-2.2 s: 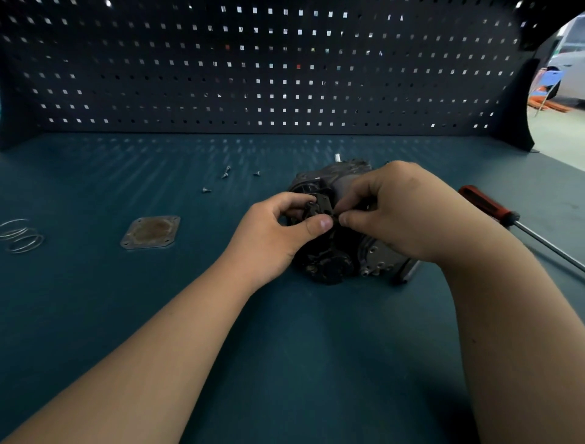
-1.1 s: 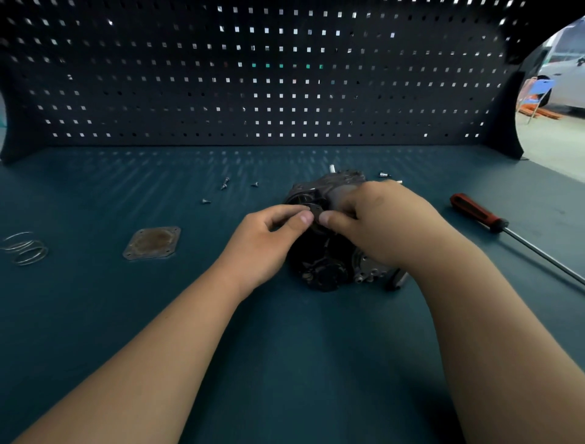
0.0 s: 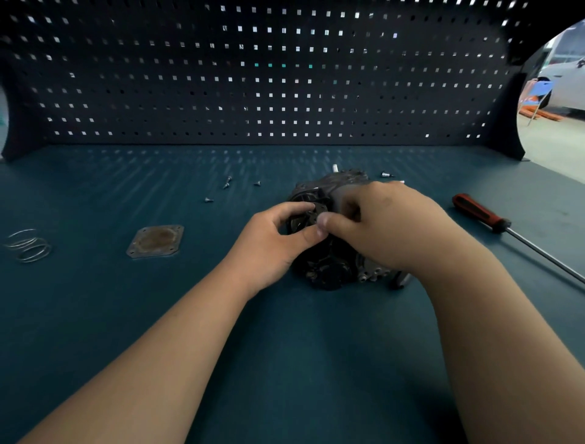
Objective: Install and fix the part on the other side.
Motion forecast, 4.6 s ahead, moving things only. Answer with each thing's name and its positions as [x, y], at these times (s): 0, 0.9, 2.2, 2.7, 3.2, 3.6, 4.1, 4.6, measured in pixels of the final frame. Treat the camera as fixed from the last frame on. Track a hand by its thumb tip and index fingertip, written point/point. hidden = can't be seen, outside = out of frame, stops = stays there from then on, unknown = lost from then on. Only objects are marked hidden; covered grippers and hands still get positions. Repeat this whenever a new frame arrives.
small black cover part: [309, 219] [279, 227] [322, 226] stops
small silver bolt: hidden [273, 227] [310, 212] [306, 215] [310, 211] [310, 212] [308, 212] [242, 188]
left hand: [330, 226]/[320, 204] [289, 218]/[307, 185] [334, 243]/[316, 214] [333, 244]/[314, 222] [333, 241]/[313, 213] stops
right hand: [317, 215]/[349, 226] [279, 236]/[281, 218] [308, 202]/[306, 207] [303, 205]/[299, 210] [307, 203]/[301, 203] [307, 205]/[309, 206] [300, 204]/[318, 206] [289, 183]/[321, 203]

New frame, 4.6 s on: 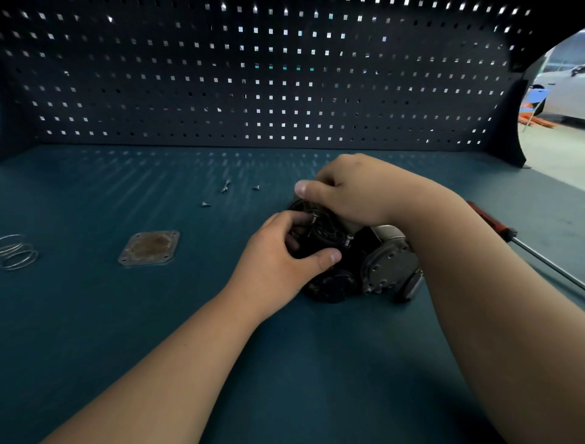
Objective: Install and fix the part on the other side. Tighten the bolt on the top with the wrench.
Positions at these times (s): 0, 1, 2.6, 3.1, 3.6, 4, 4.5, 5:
ratchet wrench with extension and black handle: [415, 280] [415, 280] [477, 226] [471, 220] [467, 214] [496, 210] [493, 243] [425, 255]
small black cover part: [326, 234] [254, 207] stops
left hand: [339, 253]/[320, 225] [267, 219]/[235, 182] [374, 155]/[384, 172] [385, 171]/[374, 181] [408, 182]/[396, 180] [397, 176]/[394, 174] [370, 193]/[365, 198] [307, 233]/[305, 250]
right hand: [292, 190]/[325, 211] [396, 200]/[404, 201] [445, 204]/[449, 200] [458, 207]/[461, 201] [453, 203]/[455, 198] [458, 187]/[455, 189] [415, 204]/[412, 205] [382, 219]/[377, 224]

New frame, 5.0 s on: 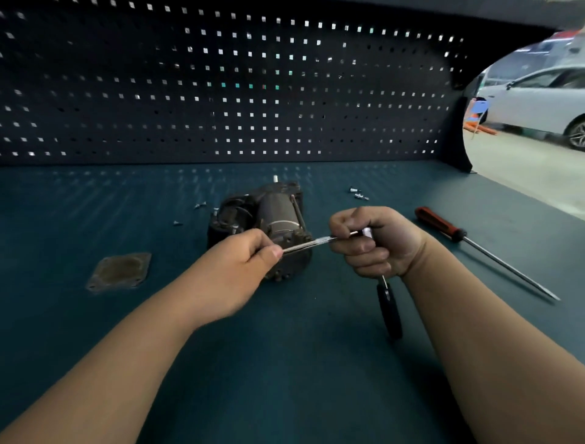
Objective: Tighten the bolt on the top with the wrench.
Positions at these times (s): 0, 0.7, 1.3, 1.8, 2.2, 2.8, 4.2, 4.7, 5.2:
ratchet wrench with extension and black handle: [378, 264] [381, 260] [343, 272] [278, 184] [293, 131] [290, 124] [298, 118] [249, 112] [304, 126]
left hand: [279, 247]/[279, 264] [289, 257]/[297, 281] [276, 260]/[246, 287] [276, 259]/[244, 287] [252, 224]/[244, 208] [246, 234]/[241, 222] [256, 136]/[276, 159] [269, 172]/[280, 179] [259, 137]/[284, 165]
right hand: [345, 231]/[342, 236] [341, 235]/[344, 241] [295, 231]/[297, 243] [235, 190]/[224, 185] [298, 119]/[282, 122] [290, 106]/[272, 115] [283, 87]/[242, 93] [254, 110]/[238, 114] [288, 98]/[247, 104]

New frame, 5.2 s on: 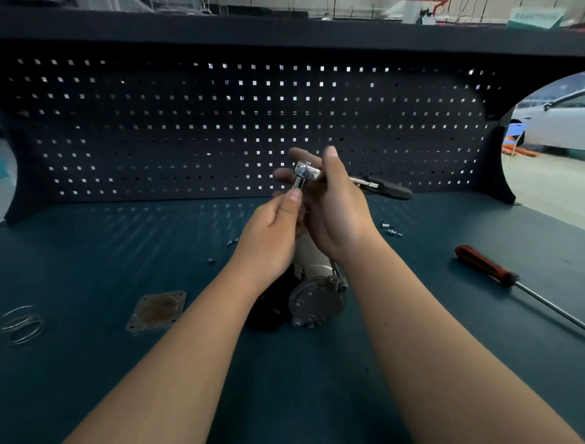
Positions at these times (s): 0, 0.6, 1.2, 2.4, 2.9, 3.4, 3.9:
ratchet wrench with extension and black handle: [344, 180] [324, 180] [333, 176] [277, 180] [336, 174] [285, 178] [339, 178]
left hand: [296, 187]/[321, 215] [286, 184]/[307, 198] [290, 185]/[315, 203] [285, 202]/[303, 216] [291, 176]/[320, 197] [292, 197]/[308, 219] [301, 184]/[326, 188]
right hand: [324, 149]/[284, 154] [287, 141]/[254, 155] [285, 159]/[277, 141] [266, 151]/[253, 156] [313, 138]/[263, 155] [274, 156]/[261, 157] [321, 146]/[272, 160]

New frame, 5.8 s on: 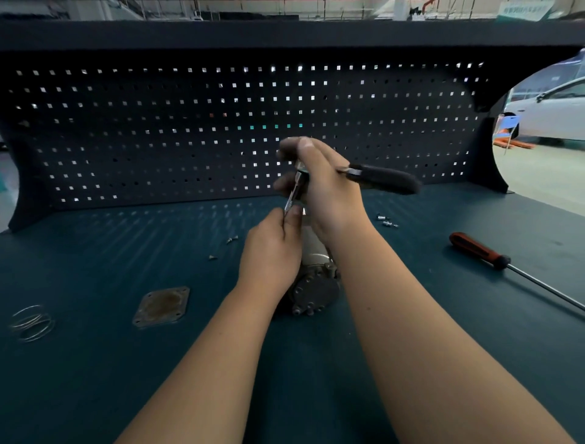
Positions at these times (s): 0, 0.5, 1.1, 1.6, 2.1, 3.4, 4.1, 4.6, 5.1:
ratchet wrench with extension and black handle: [340, 171] [323, 175] [344, 178] [304, 185] [342, 177] [340, 175] [314, 181] [342, 175] [302, 179]
left hand: [294, 202]/[294, 233] [290, 216]/[296, 218] [295, 192]/[313, 215] [296, 187]/[312, 222] [295, 182]/[295, 217] [305, 181]/[317, 210] [297, 197]/[313, 215] [303, 180]/[306, 212] [300, 193]/[319, 191]
right hand: [302, 143]/[278, 150] [292, 145]/[272, 145] [321, 145]/[281, 156] [291, 146]/[278, 142] [326, 144]/[273, 158] [321, 140]/[280, 157] [276, 146]/[259, 154] [310, 149]/[299, 140] [257, 158]/[252, 156]

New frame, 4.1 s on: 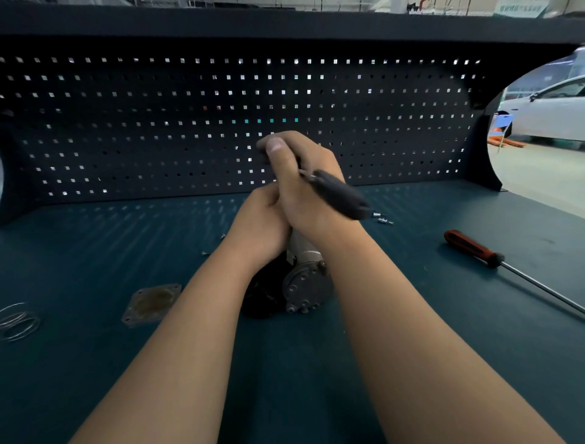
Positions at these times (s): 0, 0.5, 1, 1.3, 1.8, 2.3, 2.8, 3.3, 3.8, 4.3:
ratchet wrench with extension and black handle: [309, 177] [338, 170] [297, 174] [322, 166] [330, 168] [313, 171] [335, 171] [303, 172] [337, 171] [329, 175]
left hand: [292, 193]/[308, 211] [298, 175]/[301, 208] [295, 189]/[315, 186] [288, 186]/[297, 217] [292, 177]/[303, 207] [291, 177]/[304, 184] [297, 170]/[322, 186] [287, 181]/[310, 207] [288, 165]/[302, 195] [285, 165]/[313, 204]
right hand: [271, 139]/[253, 148] [305, 144]/[294, 134] [251, 151]/[245, 150] [274, 132]/[243, 136] [290, 136]/[266, 134] [278, 136]/[255, 142] [308, 141]/[283, 140] [269, 149]/[262, 132] [300, 144]/[272, 164] [288, 144]/[283, 125]

